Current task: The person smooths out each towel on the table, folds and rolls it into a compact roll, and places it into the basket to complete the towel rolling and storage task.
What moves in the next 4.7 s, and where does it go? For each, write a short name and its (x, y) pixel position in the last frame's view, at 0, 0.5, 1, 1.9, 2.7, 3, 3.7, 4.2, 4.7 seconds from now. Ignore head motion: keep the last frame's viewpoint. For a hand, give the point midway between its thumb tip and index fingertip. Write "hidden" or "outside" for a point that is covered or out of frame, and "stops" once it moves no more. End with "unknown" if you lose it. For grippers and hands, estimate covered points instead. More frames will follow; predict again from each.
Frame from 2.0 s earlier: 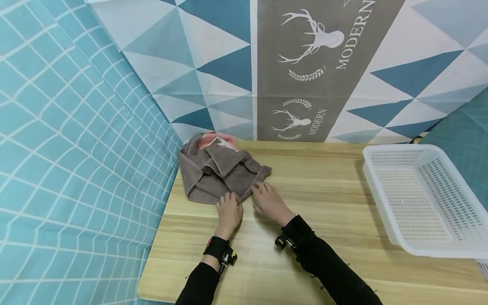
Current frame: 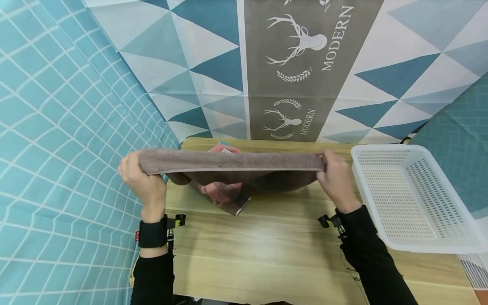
gray-brown towel: (235, 168) (237, 188) (242, 198) (255, 224) (259, 204) stops
left hand: (141, 154) (106, 164) unknown
right hand: (317, 161) (348, 170) (378, 193) (372, 188) (325, 173) (326, 200) (349, 220) (348, 225) (345, 213)

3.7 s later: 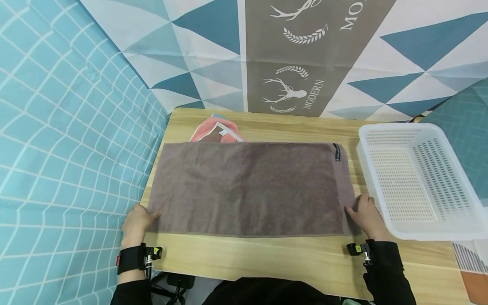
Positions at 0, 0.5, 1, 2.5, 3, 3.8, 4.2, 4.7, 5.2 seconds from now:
gray-brown towel: (252, 189) (252, 190) (253, 189) (253, 171) (253, 163) (254, 163) (254, 163) (255, 164) (259, 164)
left hand: (145, 215) (143, 219) (141, 217) (138, 155) (145, 142) (184, 163) (173, 170) (181, 166) (252, 156)
right hand: (351, 206) (350, 212) (348, 200) (352, 170) (348, 154) (312, 164) (325, 171) (348, 176) (349, 178)

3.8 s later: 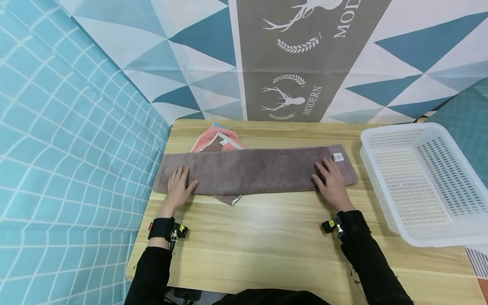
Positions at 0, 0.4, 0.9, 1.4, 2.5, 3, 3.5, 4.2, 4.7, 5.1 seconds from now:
gray-brown towel: (255, 171) (256, 171) (256, 172) (261, 172) (252, 174) (249, 176) (248, 175) (246, 175) (244, 174) (235, 174)
left hand: (186, 174) (175, 181) (183, 177) (252, 164) (343, 158) (331, 151) (320, 154) (321, 158) (315, 162) (301, 153)
right hand: (314, 170) (327, 177) (351, 181) (352, 183) (337, 178) (327, 184) (320, 185) (326, 183) (315, 181) (301, 184)

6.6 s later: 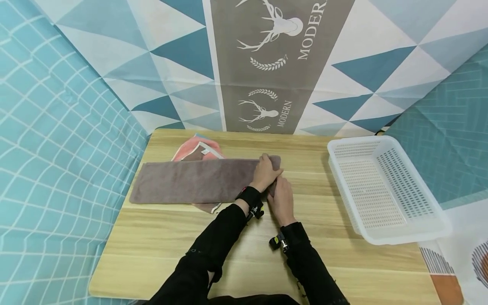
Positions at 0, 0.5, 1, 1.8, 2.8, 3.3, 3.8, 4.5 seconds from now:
left hand: (271, 161) (257, 160) (249, 162) (250, 161) (244, 163) (250, 163) (250, 163) (235, 166)
right hand: (268, 185) (252, 191) (258, 187) (250, 187) (239, 191) (248, 188) (246, 184) (235, 183)

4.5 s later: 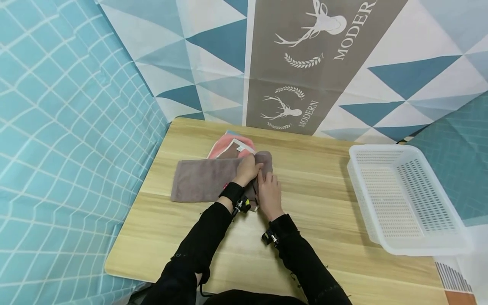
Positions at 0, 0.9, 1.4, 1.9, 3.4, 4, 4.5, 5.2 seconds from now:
gray-brown towel: (223, 179) (222, 177) (222, 177) (216, 176) (208, 175) (208, 175) (211, 175) (198, 173)
left hand: (255, 162) (252, 162) (253, 158) (241, 156) (233, 160) (221, 165) (216, 160) (212, 162)
right hand: (255, 179) (256, 181) (252, 183) (241, 185) (235, 178) (225, 176) (218, 178) (203, 182)

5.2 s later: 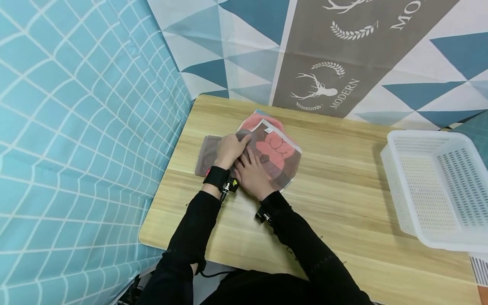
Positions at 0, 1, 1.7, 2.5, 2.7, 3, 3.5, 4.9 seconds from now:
gray-brown towel: (226, 155) (235, 155) (239, 160) (235, 166) (234, 164) (236, 165) (235, 169) (280, 188)
left hand: (241, 144) (232, 146) (233, 142) (233, 151) (231, 151) (228, 152) (226, 166) (276, 188)
right hand: (230, 165) (235, 162) (245, 158) (233, 169) (228, 171) (234, 166) (238, 173) (281, 190)

